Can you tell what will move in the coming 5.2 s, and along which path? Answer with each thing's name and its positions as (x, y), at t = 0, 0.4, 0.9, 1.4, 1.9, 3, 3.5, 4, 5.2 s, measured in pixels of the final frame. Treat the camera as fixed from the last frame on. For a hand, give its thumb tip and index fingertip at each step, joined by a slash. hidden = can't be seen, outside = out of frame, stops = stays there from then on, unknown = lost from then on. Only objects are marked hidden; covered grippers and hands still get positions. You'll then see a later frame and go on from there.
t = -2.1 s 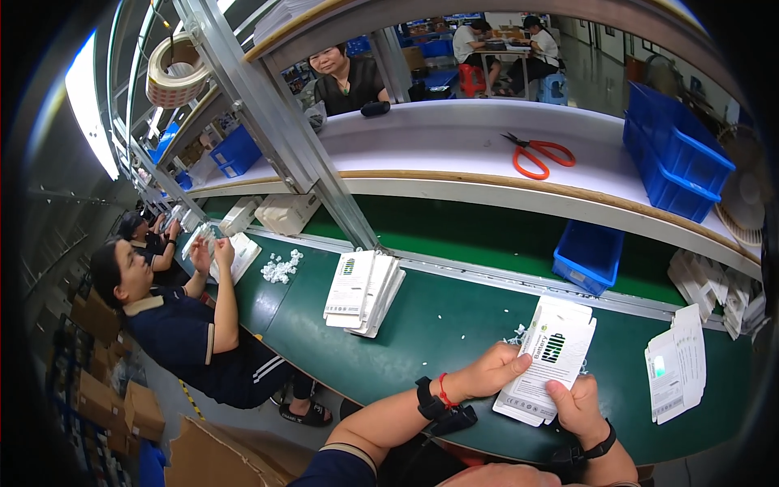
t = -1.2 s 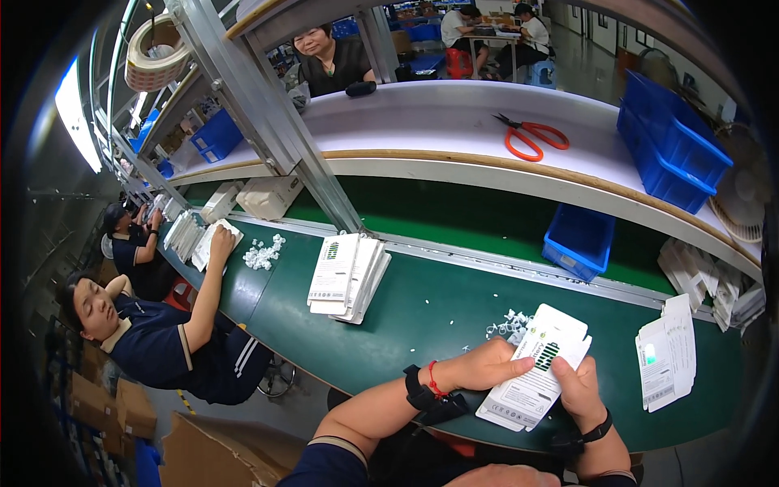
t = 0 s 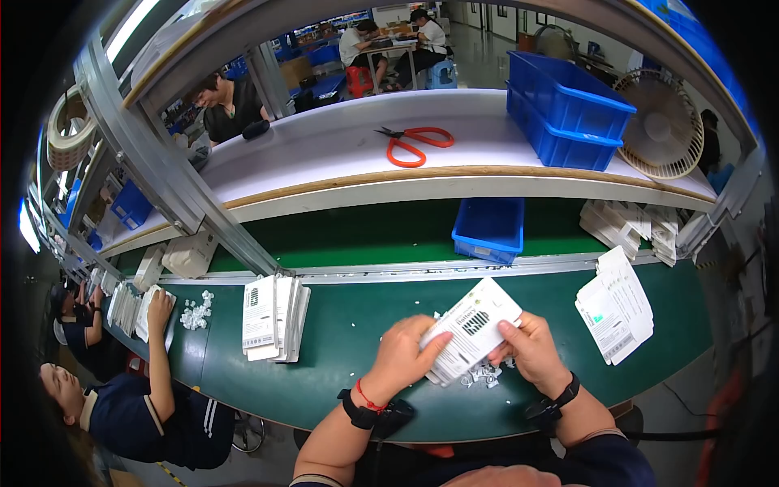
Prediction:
white printed battery carton: (469, 331) (443, 340) (443, 343) (440, 352) (448, 344) (461, 340) (462, 343) (466, 343) (460, 334)
left hand: (454, 345)/(447, 329) (468, 367)/(451, 299) (466, 365)/(457, 313) (466, 370)/(466, 309) (468, 375)/(460, 304) (457, 366)/(454, 314) (458, 366)/(456, 317) (460, 363)/(457, 316) (463, 351)/(449, 295)
right hand: (500, 324)/(489, 327) (466, 359)/(455, 351) (482, 346)/(473, 316) (480, 356)/(473, 323) (490, 335)/(490, 321) (499, 328)/(500, 326) (497, 333)/(500, 334) (499, 329)/(503, 330) (486, 350)/(492, 301)

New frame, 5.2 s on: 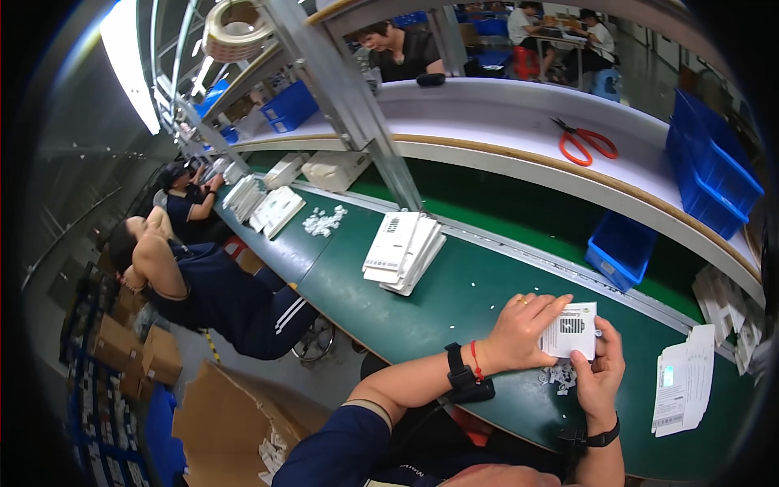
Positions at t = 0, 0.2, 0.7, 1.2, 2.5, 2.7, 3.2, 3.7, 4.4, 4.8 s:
white printed battery carton: (560, 330) (491, 261) (394, 236) (391, 243) stops
white printed battery carton: (676, 390) (676, 390) (676, 390) (658, 374) (648, 370) (646, 369) (646, 369) (643, 379) (644, 368) (643, 366)
left hand: (552, 350)/(565, 292) (497, 289)/(475, 237) (401, 256)/(378, 222) (519, 311)/(532, 289) (537, 295)/(545, 291) (539, 299)/(548, 296) stops
right hand: (571, 357)/(595, 316) (611, 340)/(650, 304) (681, 337)/(697, 327) (640, 356)/(674, 339) (629, 384)/(658, 349) (629, 384)/(658, 350) (628, 384)/(660, 348) (639, 378)/(665, 351) (626, 379)/(653, 360) (621, 385)/(649, 364)

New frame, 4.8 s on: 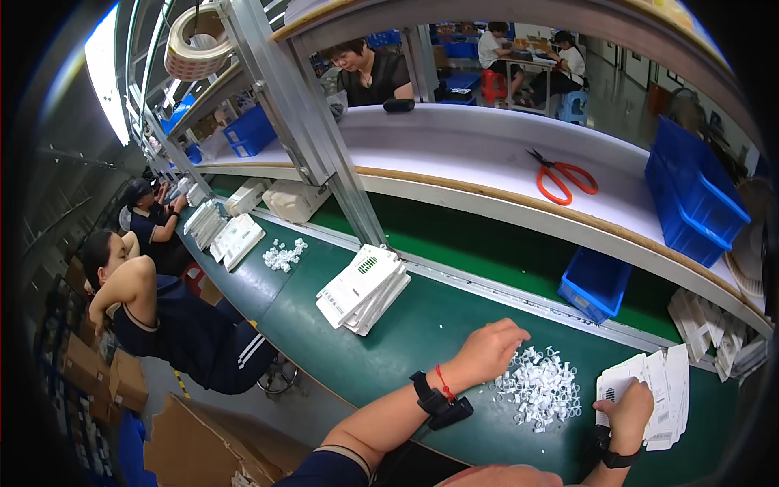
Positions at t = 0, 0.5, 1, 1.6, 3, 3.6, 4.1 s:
white printed battery carton: (623, 392) (624, 393) (559, 405) (541, 414) (532, 410) (526, 415) (514, 420)
small white plastic hang hook: hidden (525, 343) (550, 381) (539, 390) (533, 374) (531, 370) (537, 376)
left hand: (516, 342)/(526, 338) (515, 345)/(525, 339) (538, 387)/(548, 380) (537, 395)/(542, 390) (531, 376)/(528, 376) stops
right hand: (601, 412)/(629, 389) (612, 406)/(642, 376) (578, 387)/(586, 364) (545, 398)/(549, 393) (539, 402)/(540, 375) (535, 406)/(535, 378) (538, 406)/(538, 381)

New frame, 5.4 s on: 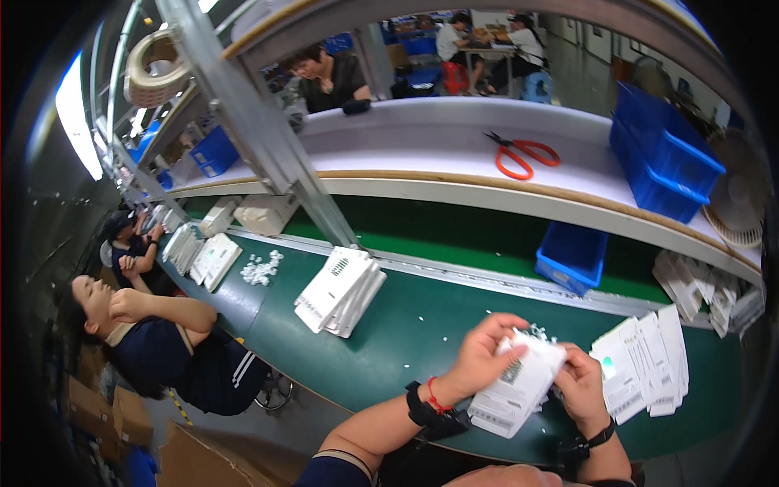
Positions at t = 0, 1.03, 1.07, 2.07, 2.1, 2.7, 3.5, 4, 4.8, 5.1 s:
white printed battery carton: (516, 384) (511, 388) (511, 386) (522, 376) (522, 376) (543, 368) (532, 361) (513, 356) stops
left hand: (521, 352)/(522, 328) (498, 390)/(544, 349) (499, 388)/(544, 349) (518, 362)/(529, 367) (517, 363)/(529, 366) (529, 374)/(526, 386) (517, 370)/(510, 356) (528, 387)/(528, 314) (529, 384)/(531, 329) (527, 382)/(531, 322)
right hand: (549, 371)/(548, 358) (517, 410)/(512, 402) (518, 408)/(513, 401) (521, 402)/(512, 391) (520, 403)/(511, 393) (576, 352)/(559, 371) (574, 350)/(559, 362) (543, 373)/(530, 371) (544, 373)/(543, 339) (541, 378)/(541, 344)

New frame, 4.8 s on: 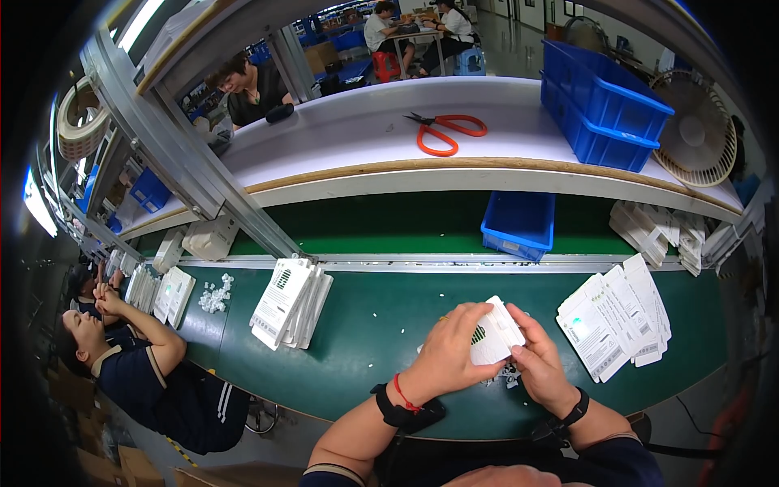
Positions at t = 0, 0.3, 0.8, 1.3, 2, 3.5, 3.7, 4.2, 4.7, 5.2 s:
white printed battery carton: (480, 337) (475, 339) (472, 349) (496, 333) (487, 322) (282, 292) stops
white printed battery carton: (593, 332) (593, 332) (593, 332) (593, 332) (593, 332) (586, 318) (587, 318) (582, 330) (539, 343) (501, 371)
small white plastic hang hook: hidden hidden hidden hidden hidden hidden hidden (465, 331) (474, 321) (491, 345)
left hand: (500, 360)/(489, 304) (498, 358)/(488, 297) (494, 373)/(512, 324) (496, 366)/(493, 302) (490, 350)/(477, 291) (464, 338)/(465, 326) (463, 338)/(464, 331) (464, 336)/(462, 330) (471, 332)/(472, 325) (489, 351)/(496, 343)
right hand: (513, 346)/(506, 311) (511, 352)/(503, 317) (507, 349)/(509, 335) (540, 320)/(539, 321) (514, 346)/(525, 301) (570, 337)/(593, 291) (571, 336)/(592, 292) (580, 320)/(593, 297) (554, 312)/(556, 281) (499, 352)/(497, 343)

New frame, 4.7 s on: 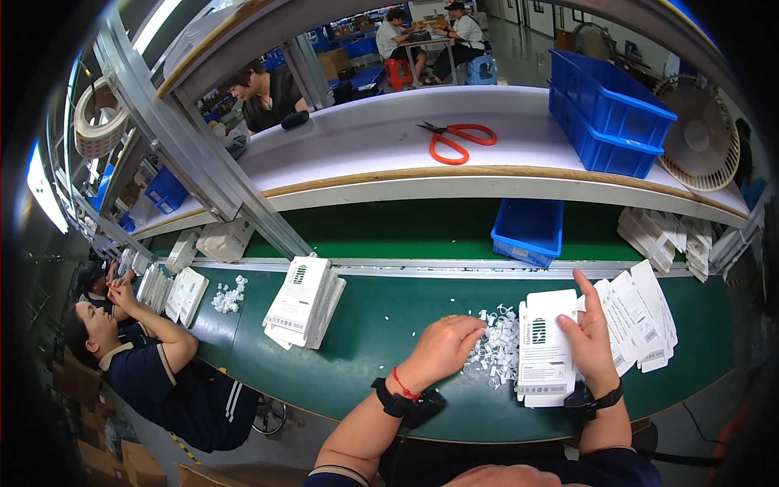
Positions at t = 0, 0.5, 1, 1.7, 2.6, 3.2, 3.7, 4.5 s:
white printed battery carton: (548, 347) (510, 375) (511, 375) (504, 370) (500, 379) (498, 386) (504, 391) (507, 397)
small white plastic hang hook: (484, 325) (500, 349) (504, 350) (496, 341) (489, 339) (490, 338) (497, 339) (516, 340)
left hand: (482, 336)/(482, 329) (499, 354)/(505, 347) (503, 359)/(505, 350) (496, 346)/(493, 343) (488, 339)/(487, 340) (491, 343)/(489, 344) (495, 344)/(494, 347) (518, 356)/(512, 331)
right hand: (563, 317)/(566, 286) (509, 356)/(507, 348) (511, 356)/(512, 353) (509, 355)/(513, 317) (504, 365)/(497, 335) (501, 371)/(493, 340) (512, 360)/(499, 345) (521, 346)/(535, 345)

